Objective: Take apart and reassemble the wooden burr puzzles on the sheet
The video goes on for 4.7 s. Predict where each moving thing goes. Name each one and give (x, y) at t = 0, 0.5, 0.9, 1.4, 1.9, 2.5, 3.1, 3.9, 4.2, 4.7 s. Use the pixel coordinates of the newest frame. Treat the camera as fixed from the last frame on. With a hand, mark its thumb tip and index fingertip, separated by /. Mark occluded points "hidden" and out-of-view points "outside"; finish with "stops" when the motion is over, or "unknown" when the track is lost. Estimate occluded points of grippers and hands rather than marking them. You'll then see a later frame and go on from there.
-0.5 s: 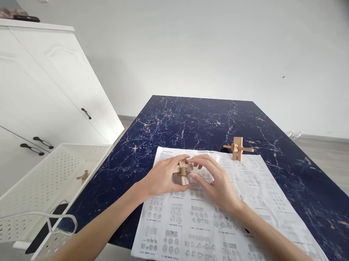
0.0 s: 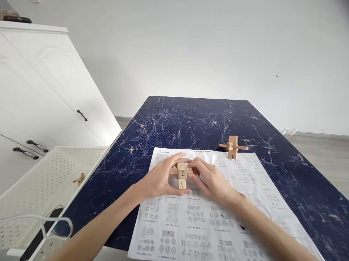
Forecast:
pale wooden block burr puzzle: (182, 175) (182, 178) (212, 169) (245, 166) stops
left hand: (192, 195)/(190, 154) (190, 194)/(190, 157) (188, 185)/(186, 153) (183, 182)/(185, 166) (154, 201)/(154, 179) (154, 201)/(157, 186) (154, 202)/(157, 186) (155, 202)/(158, 184) (156, 204)/(158, 185) (157, 205)/(159, 187)
right hand: (190, 172)/(189, 174) (186, 168)/(195, 181) (219, 165)/(224, 182) (239, 193)/(240, 210) (236, 210)/(234, 220) (235, 210)/(234, 222) (235, 211)/(233, 222) (233, 209)/(232, 220) (240, 206)/(239, 210) (245, 145)/(241, 144)

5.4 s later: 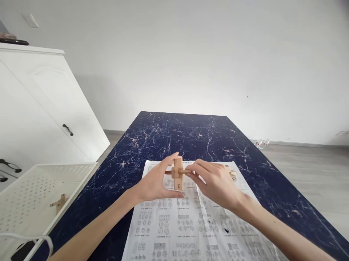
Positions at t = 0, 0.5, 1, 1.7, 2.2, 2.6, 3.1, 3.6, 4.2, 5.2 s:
flat wooden puzzle piece marked 1: (184, 172) (180, 176) (181, 179) (181, 181) (170, 178) (178, 191) (175, 186) (176, 193) stops
flat wooden puzzle piece marked 2: (178, 174) (174, 178) (175, 182) (174, 184) (175, 184) (177, 184) (177, 182) (176, 188) (174, 189) (177, 182)
flat wooden puzzle piece marked 3: (175, 173) (172, 177) (175, 178) (175, 179) (180, 179) (176, 178) (176, 181) (175, 188) (174, 192) (183, 187)
left hand: (185, 196)/(180, 154) (181, 195)/(177, 165) (182, 200)/(179, 169) (182, 203)/(179, 172) (183, 204)/(178, 169) (186, 208)/(184, 171) (180, 205)/(181, 168) (179, 210)/(183, 175) (179, 211)/(183, 174) (182, 219)/(183, 169)
right hand: (189, 170)/(187, 173) (184, 175)/(180, 177) (185, 180)/(181, 182) (185, 182)/(182, 184) (183, 185)/(183, 188) (175, 190)/(176, 191) (184, 181)/(173, 185) (182, 181)/(177, 197) (183, 183)/(194, 197) (185, 186)/(195, 198)

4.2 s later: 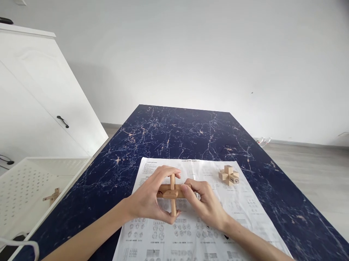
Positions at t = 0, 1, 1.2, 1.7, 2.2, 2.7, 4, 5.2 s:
flat wooden puzzle piece marked 1: (173, 197) (171, 199) (170, 199) (170, 199) (170, 196) (172, 196) (172, 195) (150, 170)
flat wooden puzzle piece marked 2: (171, 191) (174, 183) (173, 184) (173, 184) (172, 187) (173, 186) (172, 192) (166, 184)
flat wooden puzzle piece marked 3: (171, 194) (180, 190) (180, 191) (180, 191) (179, 189) (179, 190) (161, 194) (175, 183)
left hand: (175, 215)/(181, 176) (178, 228)/(182, 170) (179, 221)/(184, 178) (179, 221)/(183, 177) (177, 217)/(182, 178) (176, 217)/(183, 177) (174, 222)/(181, 176) (167, 205)/(173, 167)
right hand: (181, 185)/(192, 201) (183, 189)/(194, 202) (182, 191)/(194, 204) (182, 192)/(194, 204) (180, 192)/(188, 202) (181, 195)/(189, 203) (174, 202)/(184, 210) (184, 183)/(196, 198)

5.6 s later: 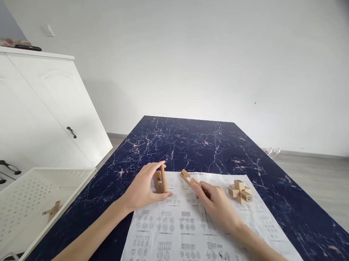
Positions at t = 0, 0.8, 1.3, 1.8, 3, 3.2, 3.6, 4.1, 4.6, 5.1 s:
pale wooden block burr puzzle: (240, 191) (240, 191) (238, 191) (237, 193) (185, 189) (185, 191) (183, 199) (184, 199) (184, 204) (181, 199)
flat wooden puzzle piece marked 1: (157, 182) (160, 194) (159, 195) (156, 192) (152, 186) stops
flat wooden puzzle piece marked 2: (164, 179) (168, 191) (164, 192) (160, 188) (159, 182) stops
flat wooden puzzle piece marked 3: (188, 179) (177, 192) (169, 191) (162, 188) (167, 180) stops
left hand: (172, 195)/(167, 162) (177, 202)/(180, 181) (171, 198)/(174, 184) (165, 191)/(166, 182) (177, 193)/(176, 199) (178, 195)/(176, 199) (190, 223)/(189, 187) (191, 218)/(191, 185) (186, 206)/(193, 192) (192, 226)/(189, 189)
right hand: (193, 183)/(203, 201) (191, 195)/(181, 190) (233, 193)/(229, 177) (231, 196)/(230, 182) (187, 199)/(188, 186) (188, 199)/(187, 192) (192, 207)/(186, 199) (190, 202)/(188, 200) (194, 206)/(188, 202) (190, 206)/(186, 202)

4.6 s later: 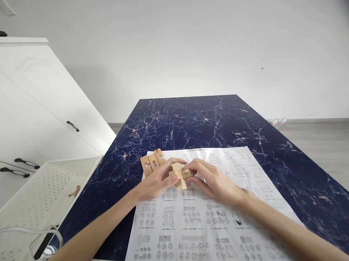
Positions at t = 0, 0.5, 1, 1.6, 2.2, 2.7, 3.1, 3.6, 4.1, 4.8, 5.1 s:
pale wooden block burr puzzle: (179, 175) (178, 173) (180, 164) (180, 168) (175, 161) stops
left hand: (181, 177)/(189, 165) (189, 192)/(186, 163) (174, 161)/(167, 147) (185, 185)/(182, 154) (173, 167)/(170, 150) (173, 168)/(172, 151) (175, 188)/(176, 198) (177, 189)/(178, 197) stops
right hand: (189, 177)/(184, 174) (187, 177)/(183, 174) (188, 167)/(191, 170) (188, 168)/(190, 171) (191, 161)/(192, 163) (191, 168)/(184, 161) (193, 180)/(186, 186) stops

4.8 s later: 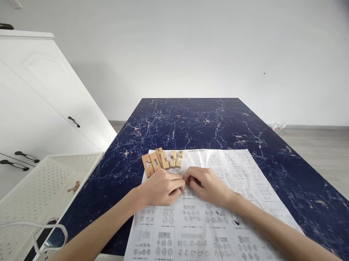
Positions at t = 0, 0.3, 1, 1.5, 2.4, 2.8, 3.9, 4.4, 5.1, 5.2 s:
flat wooden puzzle piece marked 1: (148, 165) (148, 165) (150, 164) (149, 164) (148, 165) (149, 164) (174, 212) (167, 198) (162, 204) (164, 206)
flat wooden puzzle piece marked 2: (155, 162) (155, 162) (159, 167) (158, 167) (152, 161) (152, 160) (178, 204) (178, 199) stops
flat wooden puzzle piece marked 3: (160, 157) (160, 157) (160, 157) (161, 158) (159, 159) (157, 158) (191, 206) (193, 200) stops
left hand: (178, 186)/(179, 195) (178, 186)/(179, 195) (156, 155)/(161, 161) (159, 165)/(166, 160) (162, 168)/(158, 151) (162, 165)/(155, 148) (197, 234)/(196, 180) (178, 225)/(176, 179) (178, 222)/(179, 182) (182, 223)/(183, 180)
right hand: (193, 179)/(186, 185) (193, 179)/(186, 186) (193, 179)/(184, 186) (191, 179)/(184, 185) (191, 179)/(184, 185) (191, 179)/(184, 185) (193, 176)/(187, 181) (189, 193)/(185, 184) (197, 204)/(188, 190) (197, 201)/(191, 191)

